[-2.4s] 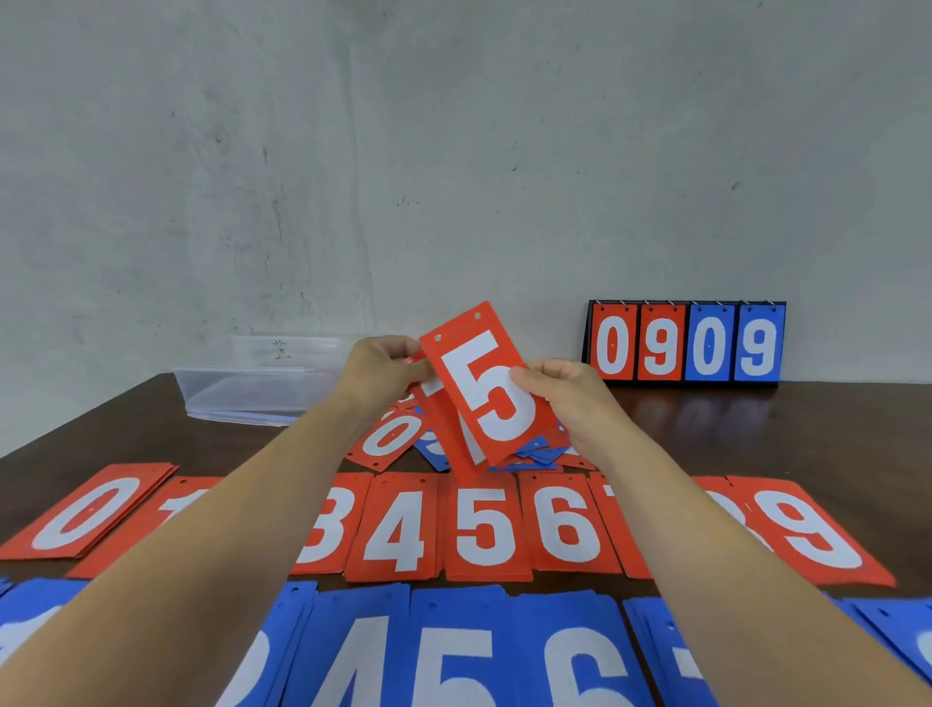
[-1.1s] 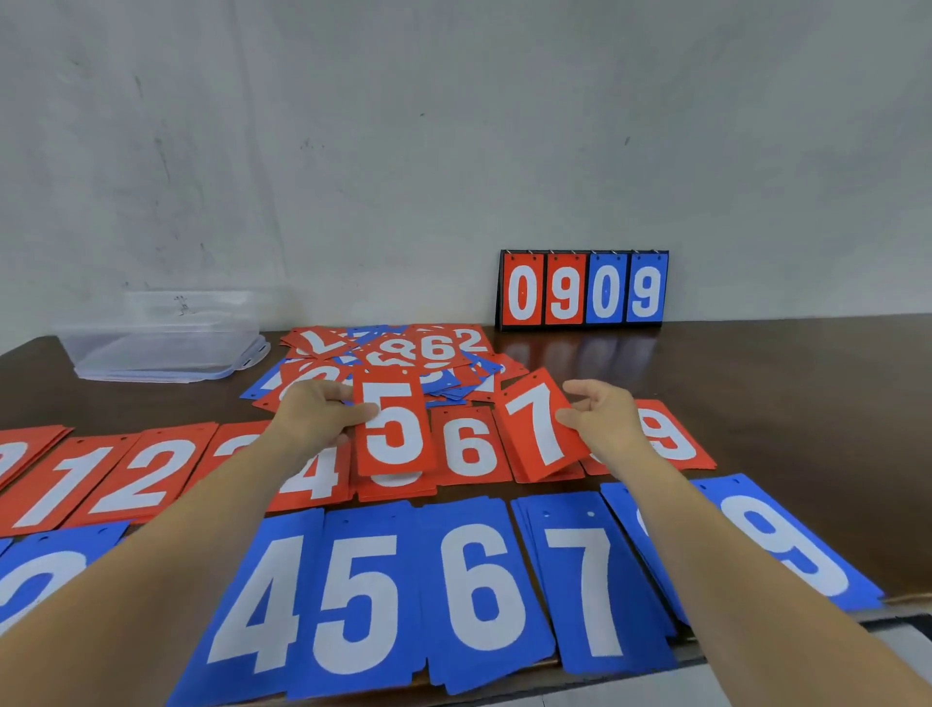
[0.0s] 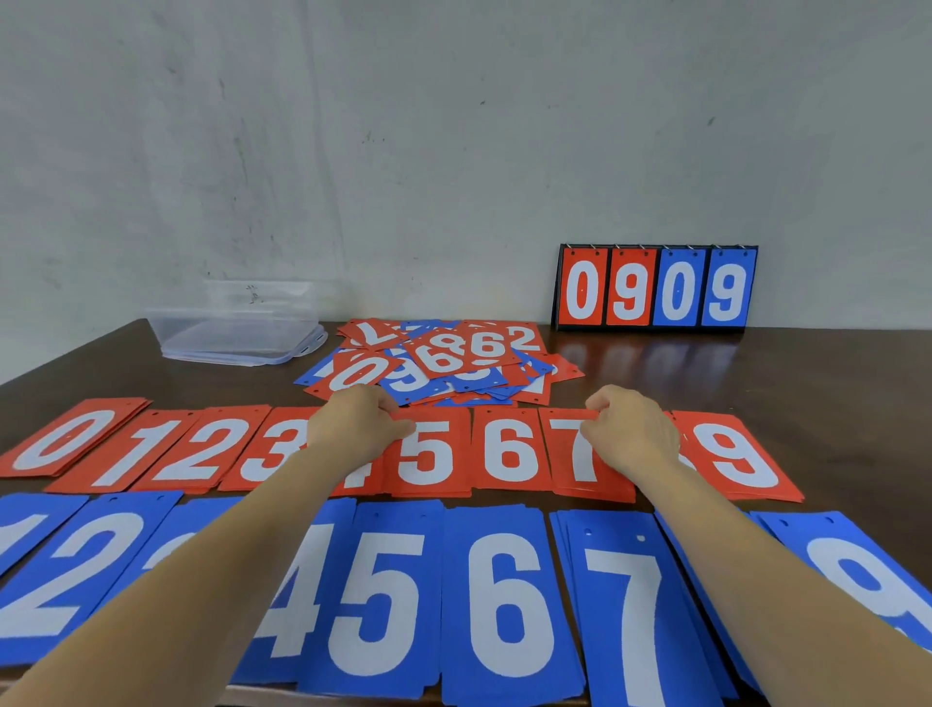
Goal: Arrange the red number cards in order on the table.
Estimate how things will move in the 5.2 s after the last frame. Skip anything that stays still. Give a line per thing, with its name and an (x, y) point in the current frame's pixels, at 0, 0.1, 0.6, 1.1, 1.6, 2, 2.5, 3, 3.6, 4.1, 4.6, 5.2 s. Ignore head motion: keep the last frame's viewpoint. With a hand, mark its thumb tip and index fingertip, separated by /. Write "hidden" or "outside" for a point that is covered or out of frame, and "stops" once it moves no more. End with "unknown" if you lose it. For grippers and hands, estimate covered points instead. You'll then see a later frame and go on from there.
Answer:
red 8 card: (447, 344) (447, 344) (447, 344) (447, 344) (454, 345) (453, 335) (432, 309) (431, 326) (551, 348) (656, 412) (649, 449) (651, 444)
red 6 card: (488, 344) (488, 344) (488, 344) (488, 344) (494, 344) (487, 337) (512, 300) (470, 313) (505, 344) (503, 406) (509, 442) (512, 449)
left hand: (414, 418)/(395, 408) (406, 410)/(389, 400) (380, 357)/(369, 353) (438, 336)/(403, 328) (453, 350)/(420, 335) (455, 344)/(443, 314) (411, 300)/(413, 302) (415, 323)/(420, 319) (479, 336)/(478, 340) (482, 383)/(476, 389) (493, 426)/(475, 425) (489, 414)/(466, 389)
right hand: (587, 416)/(592, 397) (572, 405)/(578, 391) (513, 354)/(531, 354) (466, 339)/(515, 338) (489, 357)/(524, 330) (498, 354)/(510, 329) (524, 319)/(516, 317) (489, 321)/(486, 325) (550, 336)/(543, 342) (678, 409)/(688, 391) (658, 446)/(685, 418) (631, 417)/(645, 389)

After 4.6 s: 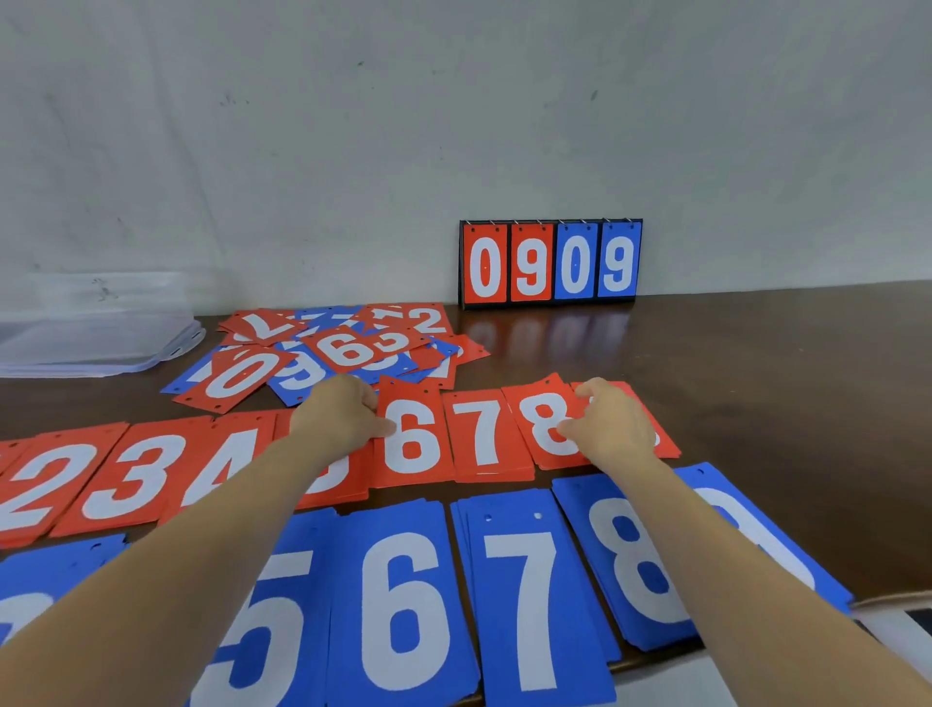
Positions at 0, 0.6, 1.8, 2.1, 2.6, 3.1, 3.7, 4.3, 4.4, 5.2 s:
red 6 card: (344, 350) (344, 350) (344, 350) (341, 340) (311, 312) (293, 293) (291, 318) (273, 369) (250, 375) (189, 374)
red 3 card: (387, 347) (387, 347) (387, 347) (388, 340) (397, 324) (413, 293) (423, 325) (340, 373) (305, 387) (94, 397)
left hand: (393, 418)/(375, 419) (388, 406)/(362, 381) (353, 359)/(310, 332) (354, 359)/(310, 320) (313, 332)/(278, 286) (296, 308)/(285, 298) (282, 314)/(288, 311) (242, 360)/(247, 355) (239, 364)/(251, 365) (93, 377)/(103, 369)
right hand: (556, 420)/(580, 390) (530, 394)/(542, 365) (378, 346)/(426, 339) (378, 346)/(429, 325) (423, 322)/(429, 325) (443, 292)/(442, 290) (459, 294)/(459, 306) (381, 323)/(387, 352) (350, 333)/(362, 363) (217, 352)/(219, 337)

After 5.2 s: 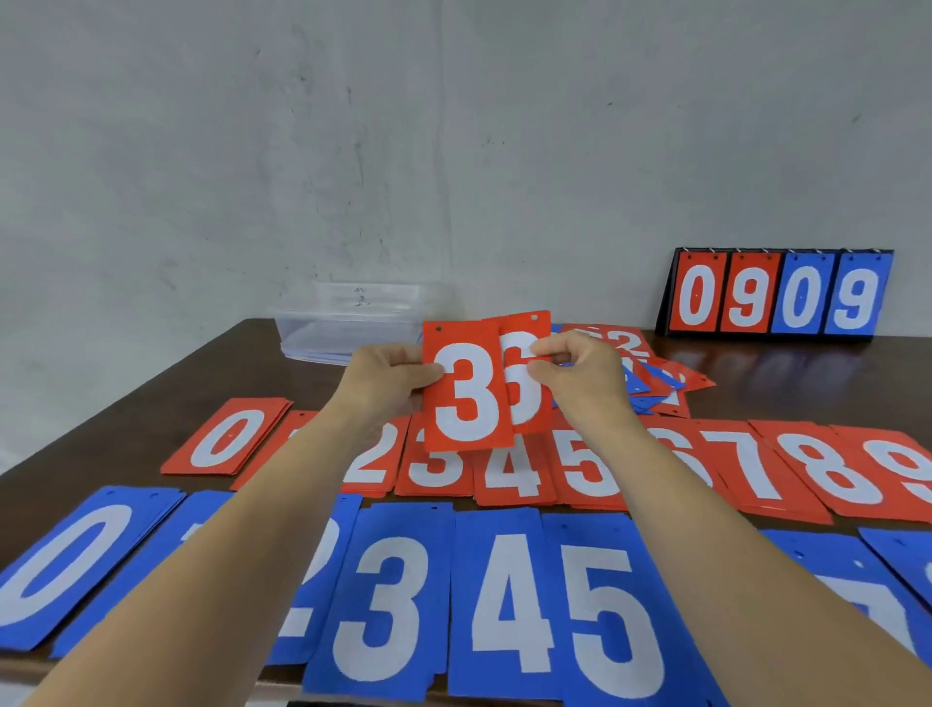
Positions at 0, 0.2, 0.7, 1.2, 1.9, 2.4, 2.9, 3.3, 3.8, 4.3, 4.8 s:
red 6 card: (521, 375) (558, 386) (639, 425) (676, 425) (675, 463) stops
red 3 card: (466, 386) (432, 417) (434, 453) (438, 459) stops
red 0 card: (483, 376) (483, 376) (483, 376) (483, 376) (483, 376) (483, 376) (483, 376) (488, 365) (507, 307) (481, 319) (407, 354)
blue 3 card: (603, 368) (603, 368) (603, 368) (603, 368) (603, 368) (603, 368) (603, 368) (606, 362) (615, 315) (622, 298) (523, 310)
left hand: (442, 369)/(442, 363) (416, 398)/(414, 394) (419, 430)/(403, 418) (431, 435)/(414, 412) (531, 429)/(505, 386) (519, 395)/(496, 366) (498, 390)/(448, 370) (501, 389)/(457, 352) (489, 324)/(486, 310) (459, 304)/(455, 306) (374, 339)/(369, 337)
right hand: (532, 359)/(530, 345) (575, 373)/(593, 339) (653, 403)/(677, 374) (688, 405)/(711, 380) (682, 444)/(699, 415) (638, 380)/(648, 369) (587, 382)/(635, 360) (590, 381)/(635, 358) (634, 318)/(639, 320) (649, 311)/(651, 299) (561, 325)/(570, 302)

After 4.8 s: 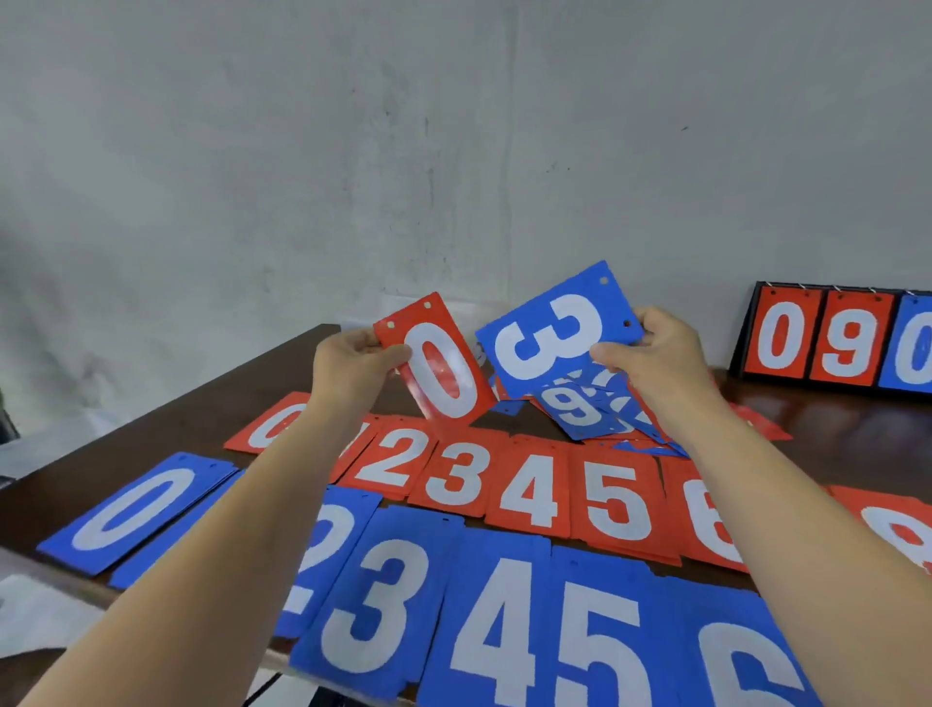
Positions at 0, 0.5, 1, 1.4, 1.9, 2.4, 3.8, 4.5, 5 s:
red 0 card: (437, 366) (287, 374) (292, 416) (295, 428) stops
blue 3 card: (556, 332) (397, 410) (367, 454) (375, 487) (425, 586) (422, 568) stops
blue 6 card: (574, 407) (574, 407) (574, 407) (574, 407) (574, 407) (574, 407) (574, 407) (559, 389) (544, 339)
red 7 card: (673, 414) (673, 414) (673, 414) (673, 414) (673, 414) (673, 414) (673, 414) (690, 405) (701, 360)
left hand: (406, 348)/(403, 346) (273, 340)/(275, 344) (286, 385)/(285, 389) (293, 402)/(283, 399) (323, 398)/(319, 380) (350, 416)/(346, 393) (586, 419)/(542, 371) (535, 358)/(533, 352) (510, 332)/(513, 302)
right hand: (593, 351)/(605, 329) (407, 371)/(403, 366) (370, 407)/(379, 405) (384, 435)/(393, 429) (426, 523)/(446, 508) (442, 533)/(466, 509) (649, 415)/(709, 398) (708, 395)/(719, 381) (725, 367)/(721, 367)

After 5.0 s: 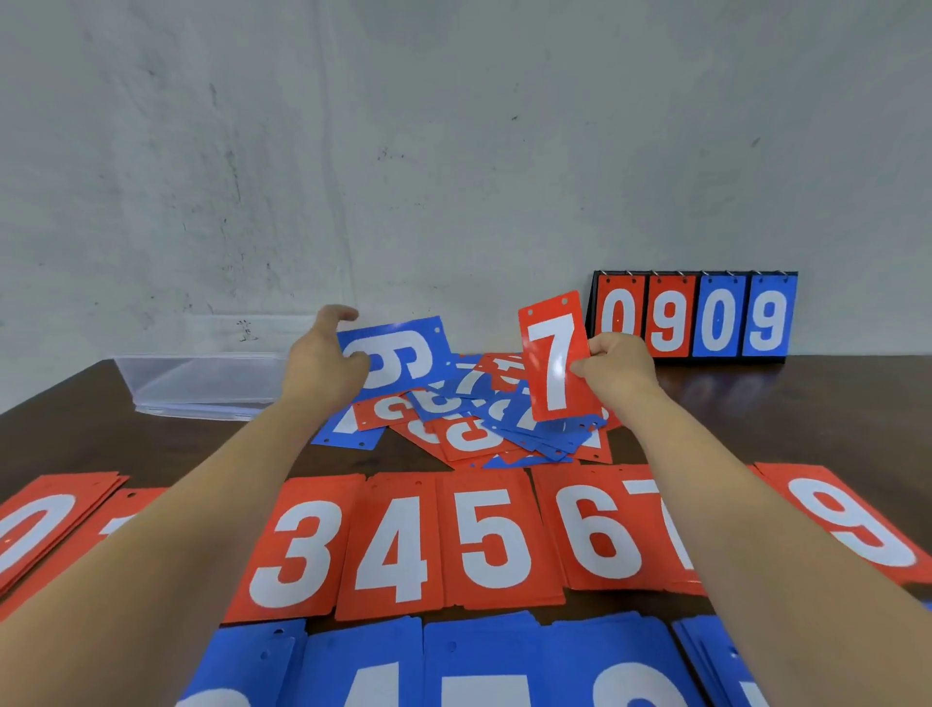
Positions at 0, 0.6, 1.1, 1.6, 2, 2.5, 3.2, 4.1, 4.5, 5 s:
blue 6 card: (393, 357) (393, 377) (448, 456) (552, 523) (571, 593) (576, 686) (593, 671) stops
red 7 card: (558, 359) (553, 380) (637, 466) (763, 502) (692, 500) (663, 519) (667, 527) stops
blue 7 card: (539, 415) (539, 415) (539, 415) (539, 415) (539, 415) (539, 415) (539, 415) (539, 415) (546, 405) (558, 390)
left hand: (352, 353)/(352, 316) (366, 410)/(366, 411) (426, 469)/(419, 479) (540, 544)/(541, 556) (589, 626)/(578, 648) outside/(567, 691) (606, 616)/(544, 528) (456, 426)/(438, 403) (489, 411)/(465, 385) (502, 405)/(488, 394)
right hand: (580, 364)/(576, 364) (573, 391)/(573, 393) (666, 463)/(661, 455) (795, 498)/(792, 477) (718, 492)/(713, 475) (685, 515)/(695, 488) (654, 488)/(662, 458) (541, 399)/(583, 399) (522, 419)/(583, 387) (559, 411)/(590, 381)

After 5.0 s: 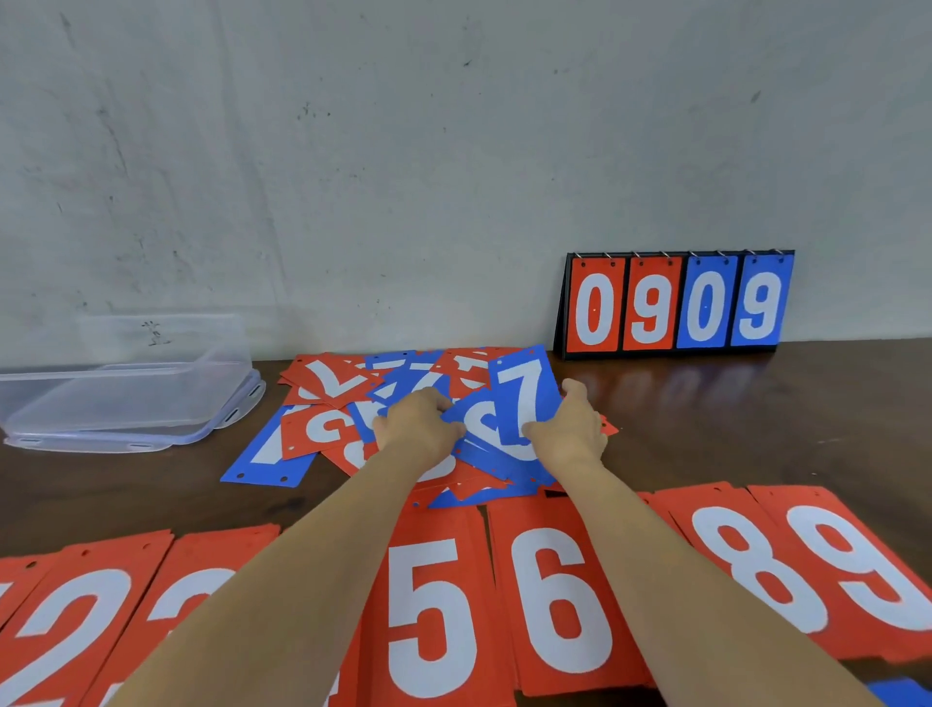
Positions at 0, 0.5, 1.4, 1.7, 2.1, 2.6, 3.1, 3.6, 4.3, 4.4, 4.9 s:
blue 7 card: (524, 396) (555, 368) (568, 348) (575, 354) (580, 361) (585, 382) (638, 504) (813, 627) outside outside outside
blue 9 card: (481, 421) (459, 405) (397, 394) (402, 386) (398, 367) (521, 421) (726, 510) outside outside outside outside
left hand: (459, 417)/(444, 403) (404, 381)/(408, 404) (361, 374)/(349, 371) (357, 381)/(358, 370) (380, 412)/(362, 395) unknown
right hand: (524, 422)/(560, 386) (572, 390)/(582, 397) (589, 376)/(591, 382) (606, 377)/(608, 391) (608, 379)/(608, 380) (627, 407)/(613, 420) (706, 541)/(682, 550) outside outside outside outside

